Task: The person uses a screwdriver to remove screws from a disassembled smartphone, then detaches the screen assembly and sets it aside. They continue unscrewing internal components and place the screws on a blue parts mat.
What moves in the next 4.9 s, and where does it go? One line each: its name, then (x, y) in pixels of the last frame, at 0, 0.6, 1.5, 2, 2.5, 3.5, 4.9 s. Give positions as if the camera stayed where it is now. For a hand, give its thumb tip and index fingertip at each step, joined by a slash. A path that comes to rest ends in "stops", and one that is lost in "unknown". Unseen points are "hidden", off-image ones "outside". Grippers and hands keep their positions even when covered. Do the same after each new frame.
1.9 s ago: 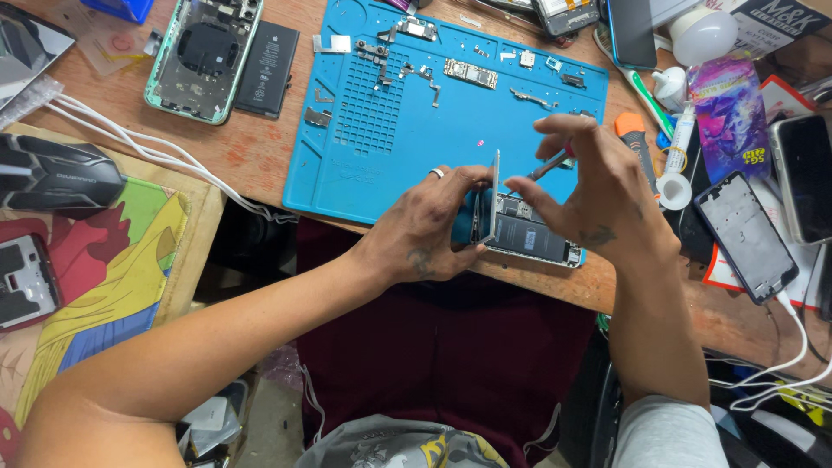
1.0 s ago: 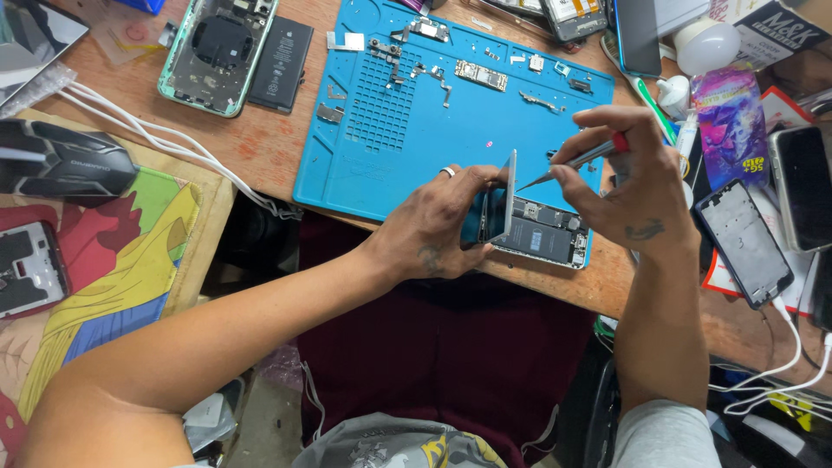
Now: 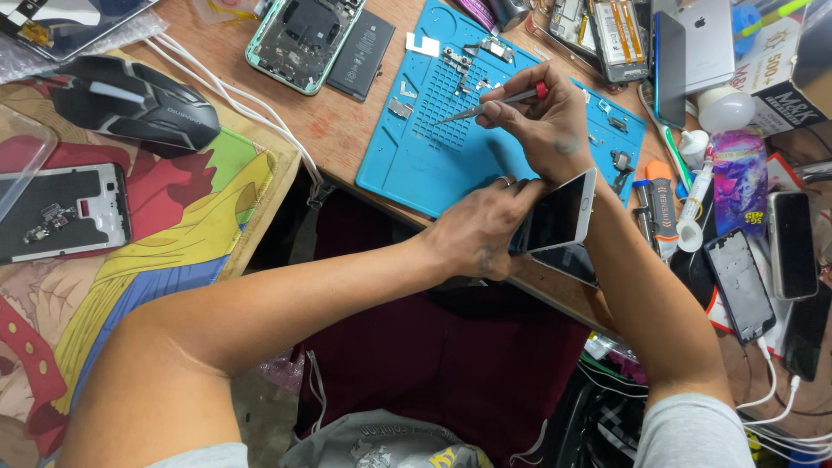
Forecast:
silver precision screwdriver with red cap: (497, 104) (498, 118) (484, 136) (481, 138) (491, 138) (640, 187) (587, 228)
white-framed screen of opened smartphone: (560, 214) (563, 214) (566, 216) (557, 215) (556, 215) (535, 222) (537, 219)
left hand: (520, 257)/(537, 187) (520, 259)/(541, 190) (526, 262)/(545, 183) (525, 261)/(544, 179) (522, 260)/(542, 187) (524, 264)/(547, 202) (527, 264)/(550, 200)
right hand: (491, 106)/(509, 89) (490, 122)/(505, 111) (484, 151)/(463, 129) (491, 156)/(438, 128) (495, 147)/(448, 128) (636, 201)/(638, 182) (561, 238)/(588, 223)

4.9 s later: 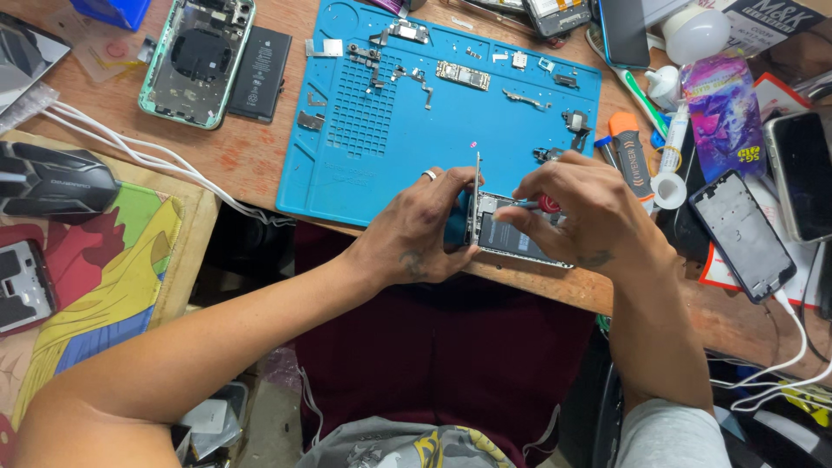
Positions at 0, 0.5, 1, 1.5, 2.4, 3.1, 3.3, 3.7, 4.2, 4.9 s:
silver precision screwdriver with red cap: (526, 204) (539, 196) (534, 197) (539, 198) (546, 196) (537, 137) (481, 114) (403, 123) (385, 138) (386, 137)
white-framed screen of opened smartphone: (476, 203) (476, 203) (476, 203) (475, 204) (478, 202) (481, 205) (482, 204) (487, 200) (493, 197) (495, 194)
left hand: (478, 251)/(481, 181) (477, 251)/(479, 182) (474, 251)/(478, 180) (471, 251)/(477, 180) (473, 251)/(479, 181) (467, 253)/(477, 177) (467, 252)/(468, 173) (471, 249)/(463, 170) (467, 250)/(471, 164) (469, 249)/(470, 168)
right hand: (500, 220)/(526, 198) (517, 209)/(532, 186) (506, 204)/(529, 186) (506, 204)/(527, 182) (529, 208)/(534, 169) (532, 143)/(555, 126) (478, 123)/(498, 112) (408, 131)/(412, 119) (396, 151)/(370, 136) (409, 143)/(353, 136)

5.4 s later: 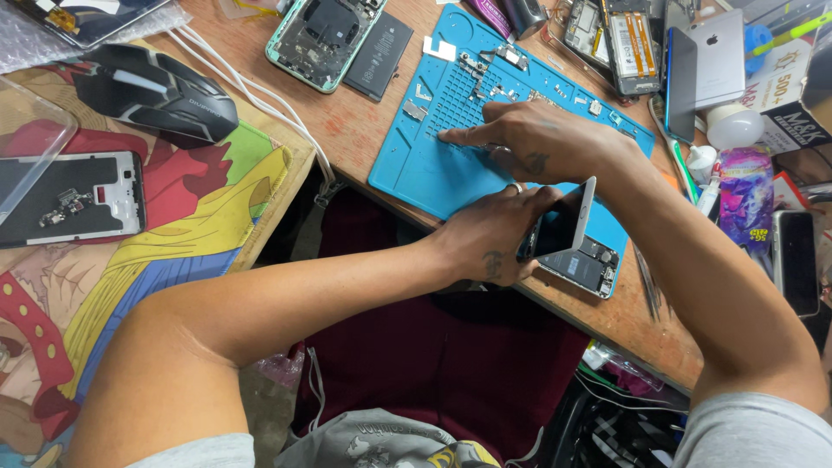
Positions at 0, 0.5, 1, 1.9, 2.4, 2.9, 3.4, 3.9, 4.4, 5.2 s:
silver precision screwdriver with red cap: (491, 149) (497, 152) (613, 171) (616, 232) (615, 233) (605, 221) (609, 224) (611, 220) stops
white-framed screen of opened smartphone: (564, 222) (566, 223) (559, 223) (549, 226) stops
left hand: (533, 263)/(557, 188) (531, 266)/(554, 182) (533, 267)/(561, 197) (531, 267)/(560, 205) stops
right hand: (498, 161)/(441, 135) (502, 168)/(455, 143) (602, 181)/(605, 162) (605, 243)/(614, 231) (598, 240)/(609, 228) (579, 226)/(595, 204) (581, 229)/(598, 220) (578, 219)/(604, 200) (581, 230)/(602, 209) (584, 222)/(614, 188)

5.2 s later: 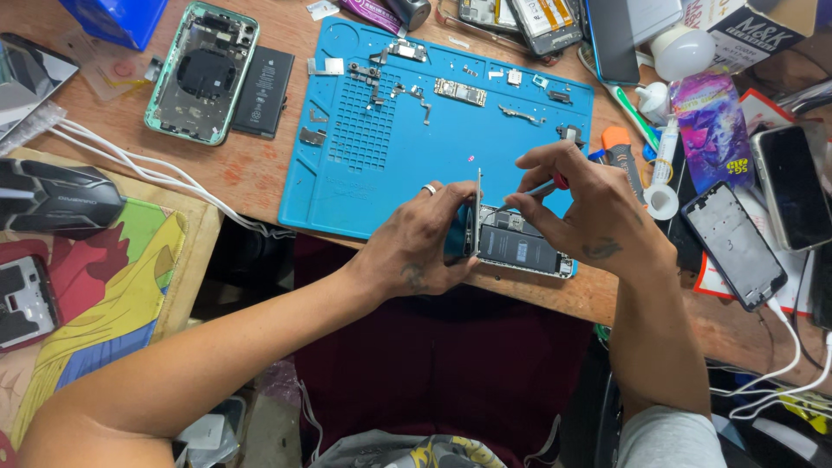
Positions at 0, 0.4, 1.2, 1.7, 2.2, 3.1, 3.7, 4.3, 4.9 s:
silver precision screwdriver with red cap: (536, 192) (546, 179) (438, 130) (397, 139) (381, 156) (376, 159) (392, 158) (460, 109) (518, 193)
white-framed screen of opened smartphone: (476, 216) (477, 213) (487, 214) (494, 212) (496, 209) (491, 212) (496, 210) (483, 215) (468, 221)
left hand: (475, 260)/(480, 194) (476, 261)/(480, 195) (470, 264)/(471, 189) (467, 260)/(469, 183) (475, 260)/(473, 175) (476, 260)/(478, 186) (473, 258)/(476, 180) (469, 262)/(469, 189) (469, 265)/(468, 198)
right hand: (509, 204)/(527, 162) (521, 185)/(547, 139) (428, 143)/(450, 129) (400, 151)/(411, 136) (387, 170)/(378, 151) (395, 165)/(331, 156) (404, 167)/(344, 157) (452, 127)/(436, 101) (492, 231)/(486, 199)

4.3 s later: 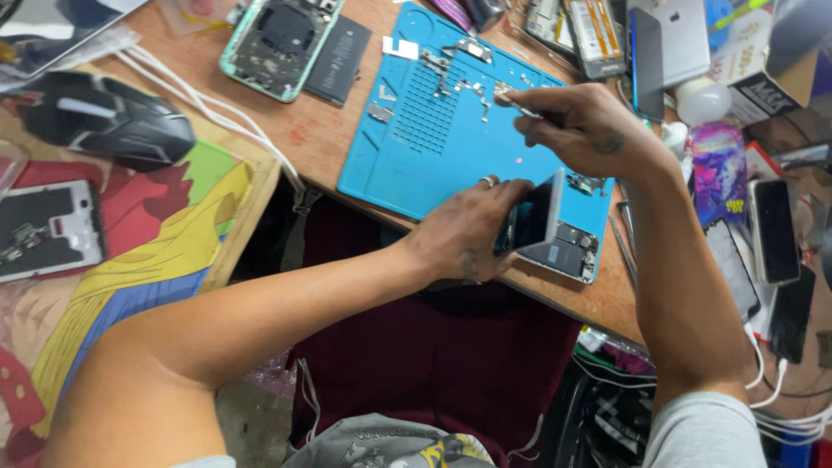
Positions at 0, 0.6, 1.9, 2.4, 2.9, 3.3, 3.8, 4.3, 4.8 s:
silver precision screwdriver with red cap: (530, 113) (563, 201) (593, 225) (578, 226) (580, 228) (579, 214) (570, 225) stops
white-framed screen of opened smartphone: (536, 214) (519, 218) stops
right hand: (520, 128)/(506, 101) (534, 232)/(531, 202) (576, 239)/(576, 225) (567, 241)/(565, 225) (568, 246)/(566, 228) (547, 227)/(563, 197) (543, 227)/(560, 225) (543, 233)/(563, 226) (550, 242)/(559, 225)

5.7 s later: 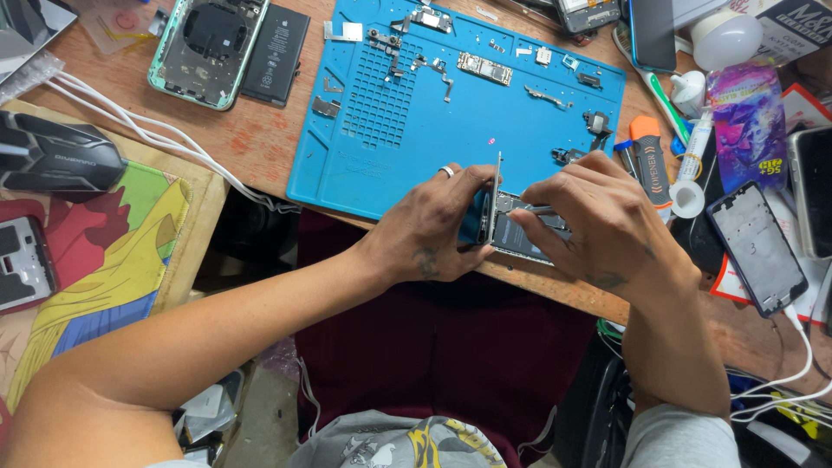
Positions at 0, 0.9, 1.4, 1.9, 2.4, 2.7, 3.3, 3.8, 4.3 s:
right hand: (513, 218)/(533, 208) (511, 223)/(534, 217) (511, 224)/(535, 219) (515, 226)/(533, 217) (520, 234)/(529, 219) (508, 228)/(539, 191) (512, 221)/(531, 205) (518, 226)/(533, 207) (518, 227)/(530, 208)

